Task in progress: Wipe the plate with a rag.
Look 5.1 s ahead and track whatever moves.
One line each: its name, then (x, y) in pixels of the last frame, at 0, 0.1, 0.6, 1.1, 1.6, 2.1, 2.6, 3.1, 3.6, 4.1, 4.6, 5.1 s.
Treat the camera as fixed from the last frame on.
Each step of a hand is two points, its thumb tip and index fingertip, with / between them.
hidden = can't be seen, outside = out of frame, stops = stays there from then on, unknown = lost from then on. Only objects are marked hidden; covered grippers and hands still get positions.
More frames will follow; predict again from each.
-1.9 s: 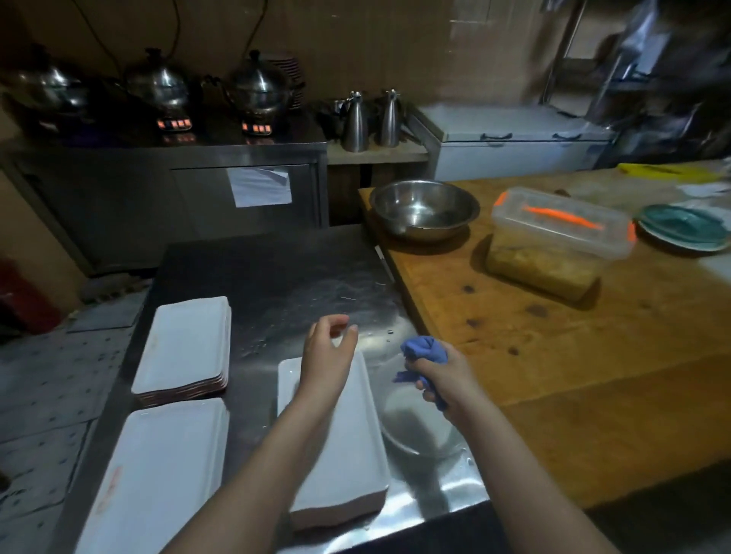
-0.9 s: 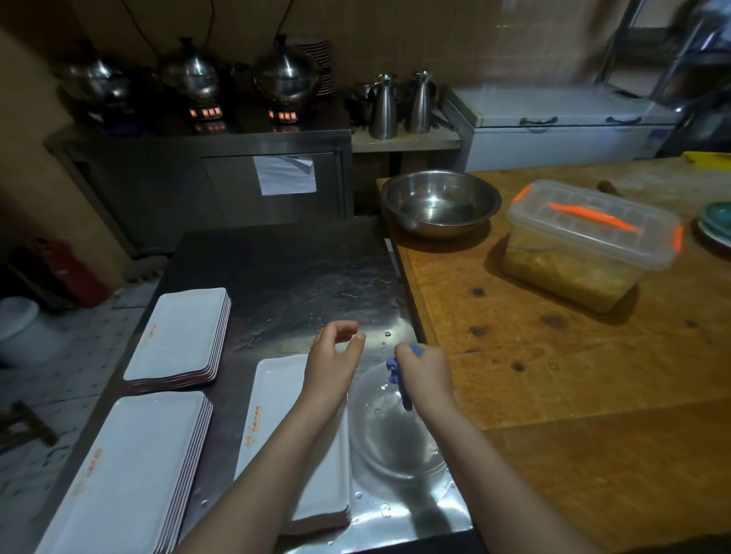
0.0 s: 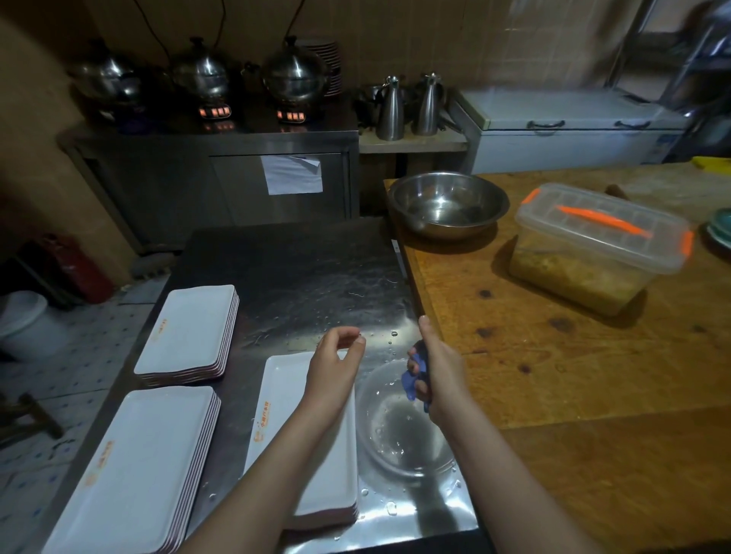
blue rag: (416, 372) (415, 374) (415, 372) (419, 394) (426, 397) (409, 365) (368, 349) (334, 350) (349, 349) (321, 365) (220, 340) (200, 335)
left hand: (360, 336)/(361, 330) (360, 335)/(360, 329) (358, 335)/(360, 328) (359, 339)/(361, 333) (354, 338)/(357, 333) (343, 332)/(346, 327) (307, 334)/(307, 327) (277, 338)/(279, 330) (285, 336)/(286, 328) (253, 338)/(253, 330) (144, 325)/(141, 313) (158, 327)/(147, 316)
right hand: (415, 320)/(410, 356) (416, 320)/(411, 359) (408, 324)/(415, 355) (411, 342)/(420, 376) (413, 352)/(418, 377) (402, 337)/(397, 345) (376, 320)/(352, 326) (342, 340)/(322, 326) (346, 333)/(348, 314) (309, 339)/(311, 341) (211, 321)/(219, 327) (199, 324)/(205, 330)

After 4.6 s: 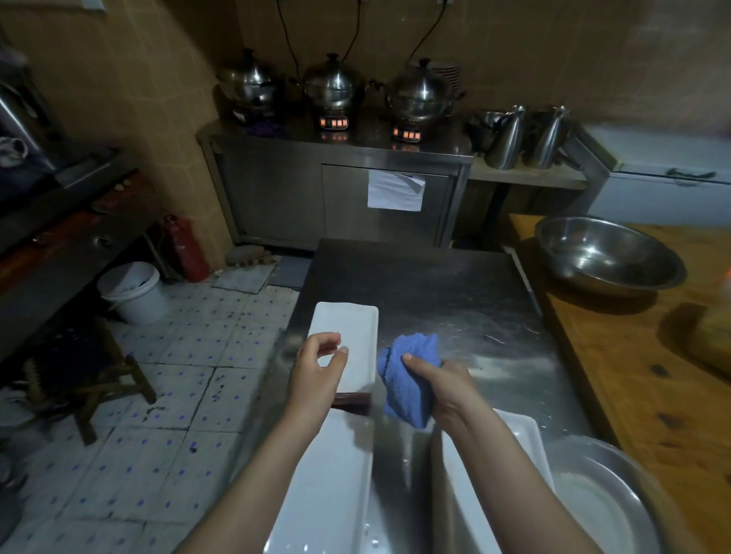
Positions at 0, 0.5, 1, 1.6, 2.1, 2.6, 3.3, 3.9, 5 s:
blue rag: (408, 378) (360, 359) (354, 355) (366, 342) (314, 353) (335, 435) (270, 451) (286, 403) (314, 377)
white rectangular plate: (346, 345) (346, 345) (338, 350) (336, 339) (322, 343) (333, 425) (303, 434) (292, 444) (274, 435)
left hand: (341, 348)/(341, 335) (315, 339)/(302, 326) (313, 340)/(308, 344) (306, 323)/(303, 328) (287, 315)/(304, 330) (297, 393)/(325, 407) (237, 391)/(271, 409) (226, 391)/(259, 411) (222, 380)/(245, 412)
right hand: (401, 356)/(406, 363) (362, 348)/(364, 354) (361, 330)/(356, 334) (371, 317)/(366, 321) (316, 333)/(328, 305) (353, 393)/(364, 351) (281, 423)/(276, 390) (281, 393)/(309, 343) (313, 382)/(335, 339)

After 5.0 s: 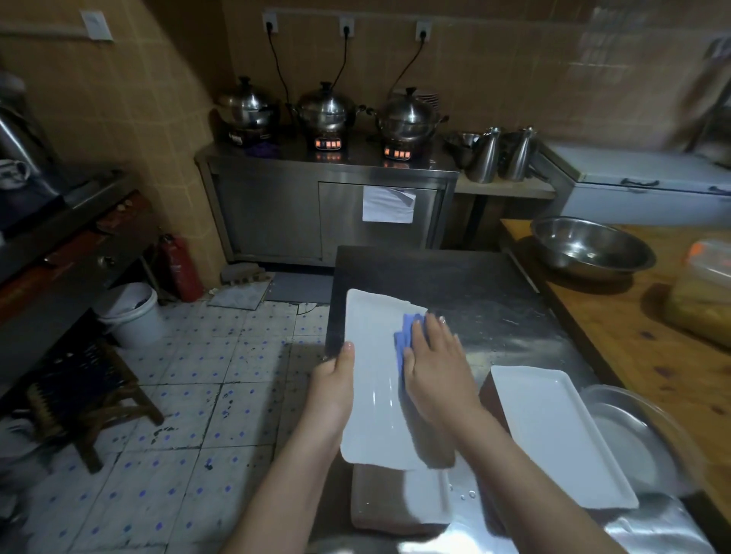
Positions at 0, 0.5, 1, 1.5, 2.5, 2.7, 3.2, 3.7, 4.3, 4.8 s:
blue rag: (407, 339) (400, 337) (338, 357) (404, 368) (397, 369) (391, 393) (398, 460) (433, 446) (417, 436) (407, 426)
white rectangular plate: (393, 380) (387, 376) (368, 352) (374, 372) (392, 379) (389, 375) (386, 419) (394, 449) (393, 447) (399, 453)
left hand: (345, 340)/(369, 363) (340, 338)/(364, 360) (319, 323)/(347, 343) (328, 339)/(350, 363) (341, 343)/(366, 366) (339, 343)/(363, 364) (349, 390)/(371, 411) (362, 419)/(372, 439) (359, 425)/(353, 435) (365, 412)/(350, 411)
right hand: (410, 341)/(417, 309) (405, 338)/(418, 309) (329, 372)/(335, 332) (404, 366)/(415, 332) (381, 379)/(381, 346) (373, 389)/(366, 369) (392, 448)/(401, 429) (427, 439)/(425, 429) (419, 412)/(412, 413) (404, 411)/(405, 412)

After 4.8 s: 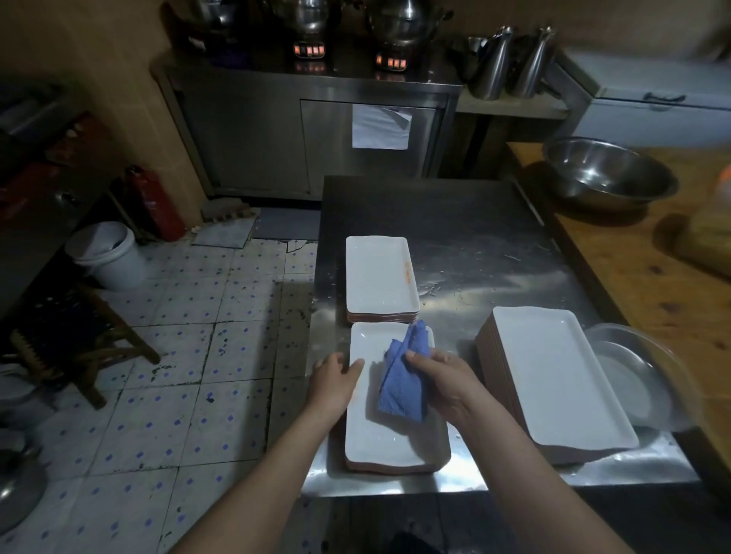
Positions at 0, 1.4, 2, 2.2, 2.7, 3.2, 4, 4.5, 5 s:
blue rag: (403, 372) (416, 273) (388, 283) (389, 302) (370, 379) (427, 340) (479, 336) (486, 325) (464, 318)
white rectangular plate: (380, 274) (403, 152) (423, 152) (432, 196) (509, 491) hidden hidden hidden hidden
left hand: (358, 357)/(343, 356) (340, 264)/(340, 266) (354, 261)/(370, 270) (352, 280)/(370, 286) (348, 308)/(379, 327) (372, 304)/(400, 329) (428, 339)/(454, 355) (438, 331)/(466, 353) (434, 320)/(464, 348)
right hand: (400, 357)/(400, 358) (411, 251)/(412, 259) (379, 260)/(390, 254) (383, 277)/(397, 261) (363, 342)/(355, 301) (429, 314)/(434, 273) (489, 310)/(487, 271) (495, 301)/(493, 266) (469, 294)/(467, 259)

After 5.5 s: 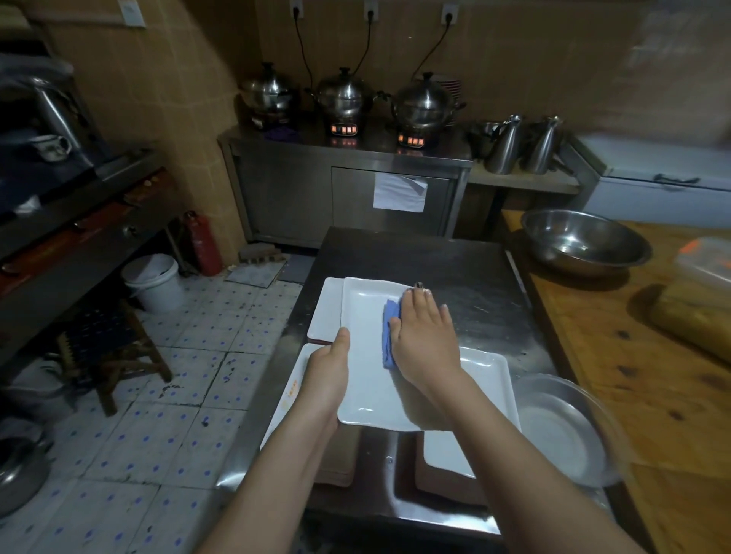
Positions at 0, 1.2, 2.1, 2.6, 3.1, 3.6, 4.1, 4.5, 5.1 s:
blue rag: (389, 332) (342, 391) (371, 385) (385, 356) (370, 383) (353, 393) (341, 385) (347, 342) (356, 315)
white rectangular plate: (391, 354) (378, 353) (338, 369) (318, 391) (311, 401) (322, 403) (324, 407) (321, 398) (321, 398)
white rectangular plate: (328, 308) (328, 308) (328, 308) (328, 308) (328, 308) (328, 308) (328, 308) (328, 308) (335, 290)
left hand: (341, 329)/(366, 349) (327, 331)/(356, 347) (293, 344)/(320, 364) (291, 362)/(306, 384) (288, 376)/(291, 395) (292, 379)/(290, 384) (300, 370)/(299, 375) (305, 319)/(305, 329) (322, 313)/(316, 316)
right hand: (392, 313)/(405, 285) (339, 388)/(342, 343) (363, 383)/(372, 339) (382, 352)/(392, 339) (363, 375)/(383, 359) (345, 381)/(369, 368) (340, 365)/(357, 360) (349, 323)/(353, 324) (358, 304)/(362, 300)

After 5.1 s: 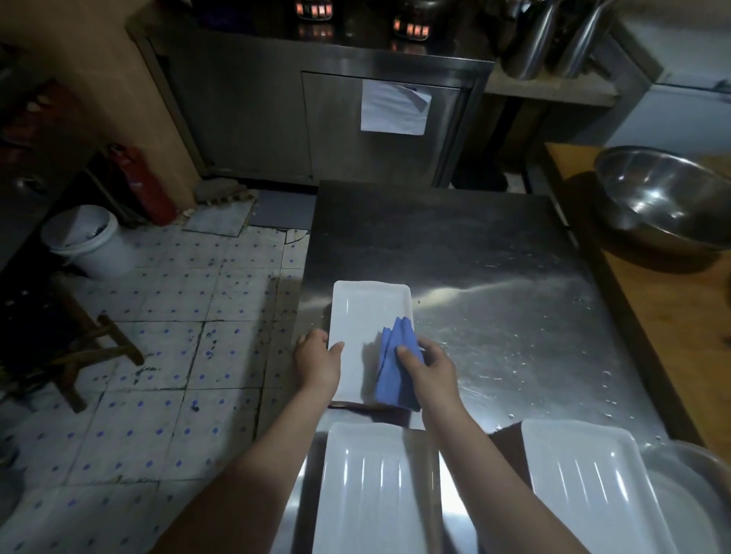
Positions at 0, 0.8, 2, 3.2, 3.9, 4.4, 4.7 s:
blue rag: (397, 363) (419, 363) outside (711, 502) (316, 553) (299, 507) (281, 416)
white rectangular plate: (370, 342) (361, 334) (693, 503) (722, 528) outside outside outside
left hand: (337, 342)/(329, 345) (323, 325)/(326, 328) (585, 414)/(585, 414) (584, 426)/(596, 431) (277, 485)/(319, 513) (219, 498)/(275, 506) (241, 507)/(288, 535)
right hand: (397, 343)/(404, 338) (427, 336)/(424, 331) outside (726, 459)/outside (309, 545)/(310, 455) (292, 519)/(310, 430) (283, 429)/(277, 361)

